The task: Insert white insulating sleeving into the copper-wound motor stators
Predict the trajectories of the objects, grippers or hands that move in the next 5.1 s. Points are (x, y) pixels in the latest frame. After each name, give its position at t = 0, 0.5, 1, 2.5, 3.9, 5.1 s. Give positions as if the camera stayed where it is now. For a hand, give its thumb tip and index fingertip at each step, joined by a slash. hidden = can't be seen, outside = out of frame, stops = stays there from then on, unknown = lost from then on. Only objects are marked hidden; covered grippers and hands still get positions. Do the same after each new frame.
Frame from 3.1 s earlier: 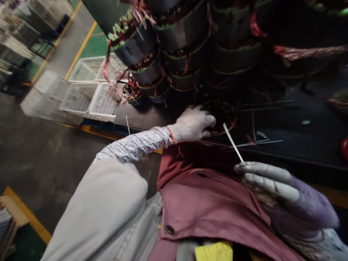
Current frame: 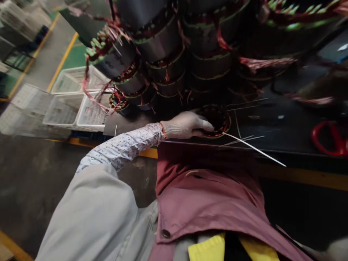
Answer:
white insulating sleeve: hidden hidden (215, 152) (213, 127) (220, 138) (215, 140)
left hand: (202, 134)/(214, 132) (202, 134)/(214, 131) (209, 132)/(221, 130) (208, 131)/(215, 112) (214, 132)/(220, 131) (217, 128)/(222, 126)

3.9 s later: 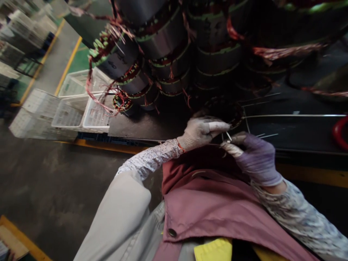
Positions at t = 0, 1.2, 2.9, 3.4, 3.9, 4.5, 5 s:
copper-wound motor stator: (226, 115) (225, 112) (220, 109) (226, 117) (228, 111) (231, 112) (232, 113)
white insulating sleeve: (228, 136) (225, 141) (302, 123) stops
white insulating sleeve: hidden hidden hidden hidden (240, 136) (231, 143) (223, 137)
left hand: (222, 130)/(229, 128) (225, 126)/(230, 123) (204, 120)/(214, 120) (210, 131)/(219, 126) (212, 131)/(230, 120) (216, 126)/(225, 120) (221, 129)/(234, 106)
right hand: (221, 137)/(224, 140) (258, 143)/(245, 140) outside unknown

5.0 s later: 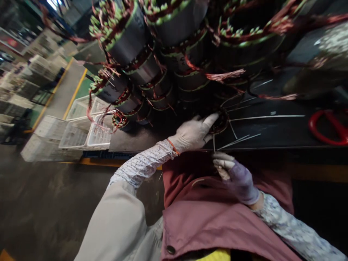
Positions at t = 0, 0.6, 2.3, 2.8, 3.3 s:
red-handled scissors: (329, 126) (329, 126) (329, 126) (336, 120) (253, 168)
copper-wound motor stator: (215, 120) (215, 118) (213, 120) (215, 120) (205, 130)
white insulating sleeve: (214, 141) (215, 140) (219, 138) (232, 157) (232, 157)
left hand: (208, 134)/(216, 113) (210, 133)/(213, 123) (208, 136)/(217, 132) (212, 145)/(216, 126) (202, 149)/(205, 138)
right hand: (218, 164)/(214, 163) (218, 139)/(217, 140) unknown

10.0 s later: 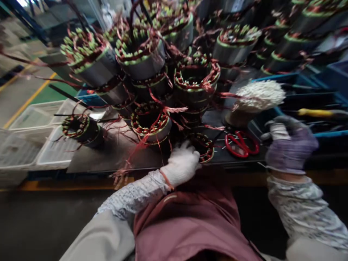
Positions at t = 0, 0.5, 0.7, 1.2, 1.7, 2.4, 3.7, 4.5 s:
copper-wound motor stator: (198, 149) (202, 146) stops
white insulating sleeve: hidden hidden hidden (218, 176) (207, 165) stops
left hand: (198, 166)/(195, 158) (199, 163)/(203, 158) (199, 163)/(201, 158) (201, 161)/(207, 149) (201, 160)/(207, 144) (205, 158)/(211, 157) (204, 156)/(207, 146) (205, 160)/(211, 155)

